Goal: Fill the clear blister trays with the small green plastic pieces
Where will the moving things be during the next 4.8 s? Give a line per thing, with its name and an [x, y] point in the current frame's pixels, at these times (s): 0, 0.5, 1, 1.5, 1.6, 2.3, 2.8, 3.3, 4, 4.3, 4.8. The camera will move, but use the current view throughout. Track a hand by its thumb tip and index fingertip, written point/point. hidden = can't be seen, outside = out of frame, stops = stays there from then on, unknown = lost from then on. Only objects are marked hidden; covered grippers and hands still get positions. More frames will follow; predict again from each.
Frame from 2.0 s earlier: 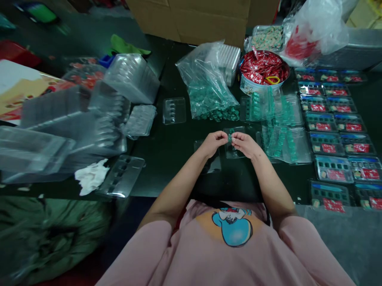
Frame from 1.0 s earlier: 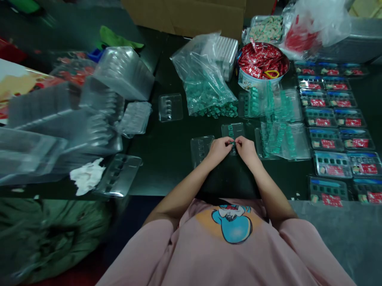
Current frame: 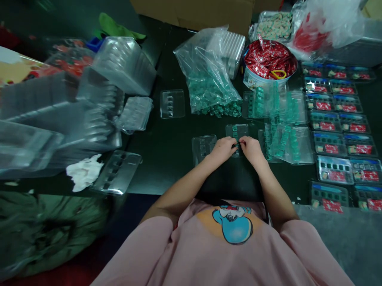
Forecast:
clear blister tray: [238, 139] [240, 140] [240, 138] [240, 138] [240, 138] [240, 138] [242, 134] [244, 135] [244, 134] [242, 136] [241, 137]
small green plastic piece: hidden hidden [230, 118] [215, 134] [211, 139] [240, 148] stops
left hand: [236, 149]/[236, 147] [239, 149]/[243, 148] [229, 132]/[230, 128] [213, 135]/[212, 131] [210, 139]/[209, 135] [236, 150]/[239, 147] [237, 146]/[242, 145] [241, 148]/[243, 144] [240, 149]/[243, 147] [243, 151]/[246, 144] [214, 125]/[216, 120]
right hand: [243, 143]/[238, 143] [239, 117]/[232, 113] [230, 122]/[229, 118] [217, 132]/[215, 134] [210, 139]/[213, 139] [243, 149]/[246, 149] [248, 145]/[244, 143] [246, 149]/[242, 145] [248, 147]/[243, 146] [242, 117]/[238, 115] [229, 119]/[228, 117]

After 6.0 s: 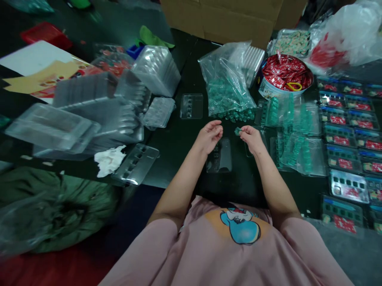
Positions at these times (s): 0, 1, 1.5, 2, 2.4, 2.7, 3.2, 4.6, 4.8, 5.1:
clear blister tray: [219, 156] [219, 156] [219, 156] [219, 156] [219, 156] [219, 156] [218, 156] [228, 150] stops
small green plastic piece: [238, 131] [229, 135] [229, 137] [225, 140] [223, 136] [220, 133] [216, 141] hidden hidden hidden
small green plastic piece: hidden hidden hidden hidden hidden hidden hidden [229, 123] [225, 128] [225, 134]
left hand: [222, 129]/[221, 124] [134, 55]/[130, 52] [228, 140]/[228, 139] [226, 139]/[222, 140] [223, 134]/[218, 136] [218, 134]/[215, 132] [211, 143]/[215, 142] [223, 133]/[223, 129] [223, 130]/[223, 126] [223, 134]/[222, 132]
right hand: [237, 133]/[240, 132] [231, 135]/[234, 135] [230, 141]/[231, 139] [225, 139]/[225, 139] [225, 135]/[227, 137] [221, 131]/[224, 131] [220, 141]/[216, 142] [232, 124]/[230, 125] [228, 129]/[227, 129] [227, 136]/[224, 135]

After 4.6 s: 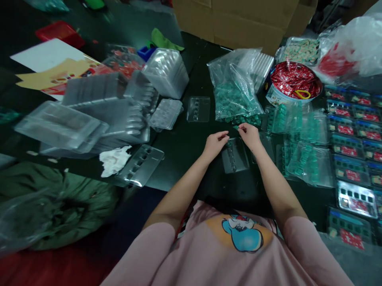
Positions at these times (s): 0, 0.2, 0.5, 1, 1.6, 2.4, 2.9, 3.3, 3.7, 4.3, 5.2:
small green plastic piece: [236, 128] [233, 133] [232, 139] [229, 140] [232, 140] [232, 147] [232, 147] hidden hidden hidden hidden
small green plastic piece: hidden hidden hidden hidden hidden hidden hidden hidden hidden [234, 140] [232, 147]
left hand: [230, 138]/[230, 133] [231, 135]/[230, 131] [231, 139]/[230, 137] [228, 141]/[227, 137] [230, 138]/[229, 136] [230, 148]/[233, 147] [230, 149]/[234, 147] [231, 150]/[234, 148] [229, 146]/[231, 141] [233, 141]/[232, 139] [228, 147]/[226, 143]
right hand: [239, 129]/[237, 129] [236, 134]/[235, 134] [235, 141]/[231, 140] [230, 142]/[231, 141] [234, 140]/[234, 142] [236, 147]/[232, 148] [236, 149]/[232, 149] [244, 130]/[240, 126] [243, 125]/[241, 125] [236, 139]/[234, 139] [235, 145]/[237, 146]

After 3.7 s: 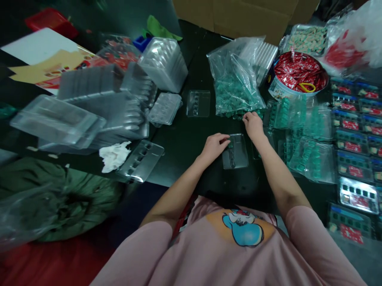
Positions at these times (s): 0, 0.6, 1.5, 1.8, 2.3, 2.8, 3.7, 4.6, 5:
small green plastic piece: hidden [235, 135] [232, 143] [232, 146] stops
small green plastic piece: hidden hidden hidden hidden hidden hidden [235, 134] [232, 143] [227, 158]
left hand: [229, 141]/[231, 137] [234, 137]/[232, 134] [229, 143]/[226, 139] [229, 149]/[229, 146] [227, 151]/[233, 150] [231, 151]/[235, 150] [233, 135]/[233, 129] [232, 148]/[230, 141] [228, 160]/[228, 152]
right hand: [244, 120]/[242, 119] [237, 134]/[234, 134] [236, 140]/[237, 142] [236, 146]/[235, 146] [236, 149]/[232, 150] [242, 141]/[237, 140] [237, 138]/[236, 139] [235, 146]/[235, 146] [229, 159]/[229, 158]

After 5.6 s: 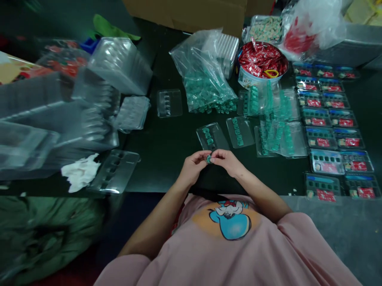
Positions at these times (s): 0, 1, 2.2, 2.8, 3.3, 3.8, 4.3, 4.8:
small green plastic piece: [209, 159] [211, 163] [213, 146] [213, 148] [214, 147] [213, 148] stops
left hand: [210, 162]/[210, 154] [210, 166]/[211, 156] [208, 149]/[212, 146] [209, 150]/[212, 147] [211, 150]/[213, 149] [210, 151]/[212, 154] [203, 147]/[206, 145] [203, 134]/[205, 131]
right hand: [209, 161]/[211, 161] [211, 168]/[216, 167] [217, 144]/[215, 145] [219, 146]/[213, 144] [218, 148]/[215, 147] [219, 152]/[214, 151] [225, 123]/[221, 120] [216, 121]/[216, 120]

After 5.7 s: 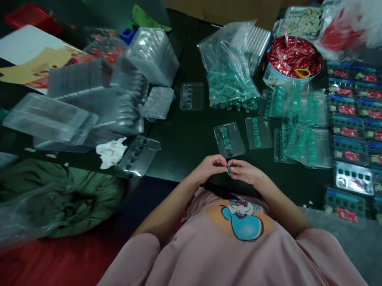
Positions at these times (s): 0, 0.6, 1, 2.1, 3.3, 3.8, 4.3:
small green plastic piece: [229, 169] [230, 169] [230, 152] [236, 151] [232, 150] [233, 151] [235, 151]
left hand: [228, 170]/[225, 166] [229, 171]/[226, 166] [227, 153]/[228, 149] [232, 150]/[236, 150] [225, 150]/[228, 149] stops
right hand: [230, 170]/[229, 167] [231, 169]/[230, 167] [233, 153]/[233, 153] [242, 150]/[237, 149] [236, 145]/[230, 145] [236, 146]/[231, 145] [239, 142]/[234, 141]

